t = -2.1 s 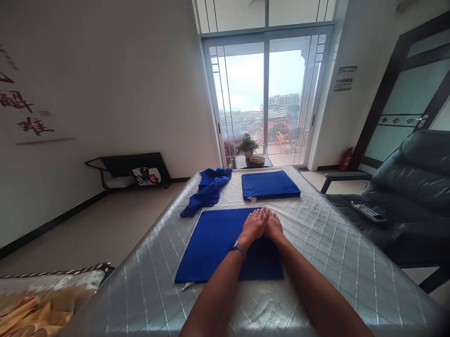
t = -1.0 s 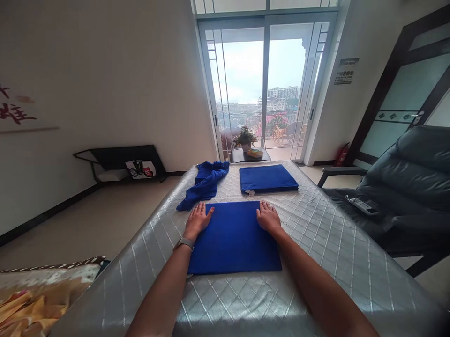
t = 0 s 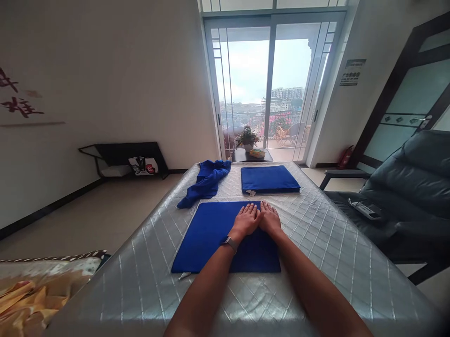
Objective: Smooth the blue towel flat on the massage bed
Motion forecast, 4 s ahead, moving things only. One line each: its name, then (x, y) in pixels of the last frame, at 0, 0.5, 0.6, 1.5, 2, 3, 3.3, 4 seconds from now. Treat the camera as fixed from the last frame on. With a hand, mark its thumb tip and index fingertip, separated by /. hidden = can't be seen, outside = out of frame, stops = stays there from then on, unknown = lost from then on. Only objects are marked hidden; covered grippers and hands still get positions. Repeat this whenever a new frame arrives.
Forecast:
left hand: (262, 214)/(257, 206) (212, 212)/(204, 206) (210, 213)/(201, 207) (207, 215)/(200, 209) (206, 215)/(199, 210) (243, 224)/(238, 214) (209, 225)/(203, 215) (207, 226)/(200, 217)

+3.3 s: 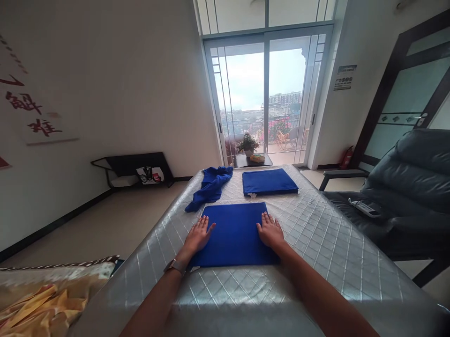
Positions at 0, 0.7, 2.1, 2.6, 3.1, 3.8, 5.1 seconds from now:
left hand: (214, 226)/(208, 218) (213, 227)/(206, 219) (261, 235)/(258, 223) (210, 240)/(206, 229) (211, 240)/(206, 229) (266, 253)/(265, 235) (210, 257)/(201, 241)
right hand: (258, 224)/(263, 214) (258, 224)/(263, 214) (260, 233)/(263, 221) (259, 232)/(264, 221) (262, 245)/(267, 231) (267, 255)/(266, 238) (266, 253)/(267, 238)

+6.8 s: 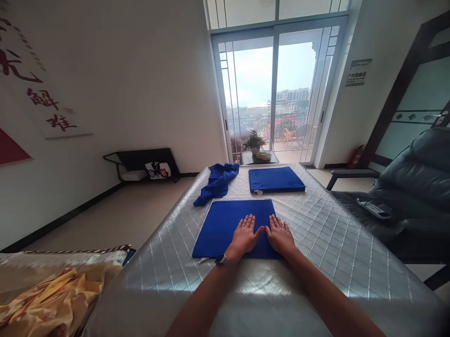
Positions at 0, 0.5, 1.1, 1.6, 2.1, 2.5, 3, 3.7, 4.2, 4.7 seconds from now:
left hand: (261, 227)/(254, 218) (219, 229)/(211, 220) (220, 228)/(211, 220) (219, 229)/(211, 220) (250, 224)/(242, 215) (261, 219)/(255, 210) (222, 217)/(214, 211) (221, 218)/(212, 212) (221, 219)/(213, 213) (253, 216)/(248, 207)
right hand: (267, 228)/(270, 217) (266, 227)/(270, 217) (264, 220)/(269, 211) (264, 217)/(269, 208) (264, 217)/(269, 208) (264, 217)/(268, 209) (264, 217)/(268, 208) (264, 212)/(268, 205) stops

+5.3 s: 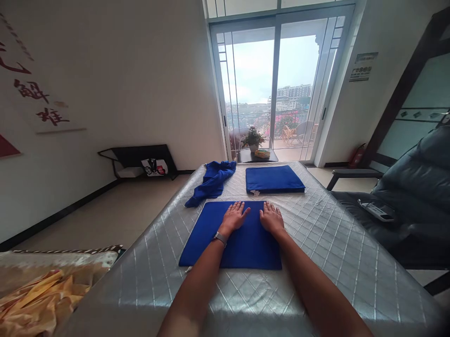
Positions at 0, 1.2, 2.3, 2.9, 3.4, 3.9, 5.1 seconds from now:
left hand: (249, 210)/(245, 204) (216, 206)/(210, 202) (252, 219)/(248, 210) (219, 210)/(211, 205) (219, 211)/(210, 206) (245, 218)/(241, 206) (218, 211)/(210, 206)

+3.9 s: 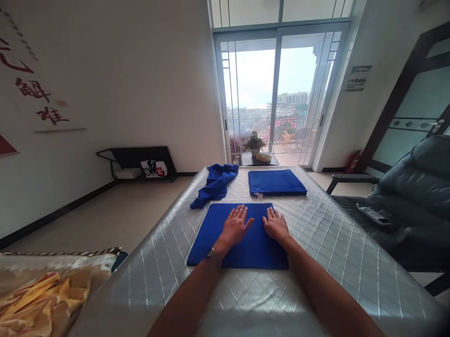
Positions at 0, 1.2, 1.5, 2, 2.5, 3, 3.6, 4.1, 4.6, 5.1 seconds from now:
left hand: (251, 219)/(246, 208) (223, 212)/(215, 208) (233, 213)/(225, 206) (255, 224)/(250, 214) (226, 214)/(218, 208) unknown

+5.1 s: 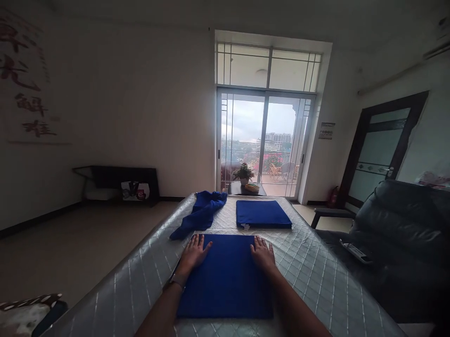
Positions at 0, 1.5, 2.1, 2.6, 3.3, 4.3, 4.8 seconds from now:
left hand: (211, 243)/(201, 236) (212, 245)/(205, 237) (246, 251)/(241, 243) (200, 253)/(192, 245) (198, 258)/(191, 250) (258, 270)/(256, 255) (198, 266)/(193, 254)
right hand: (252, 246)/(255, 236) (251, 256)/(256, 246) (251, 257)/(256, 246) unknown

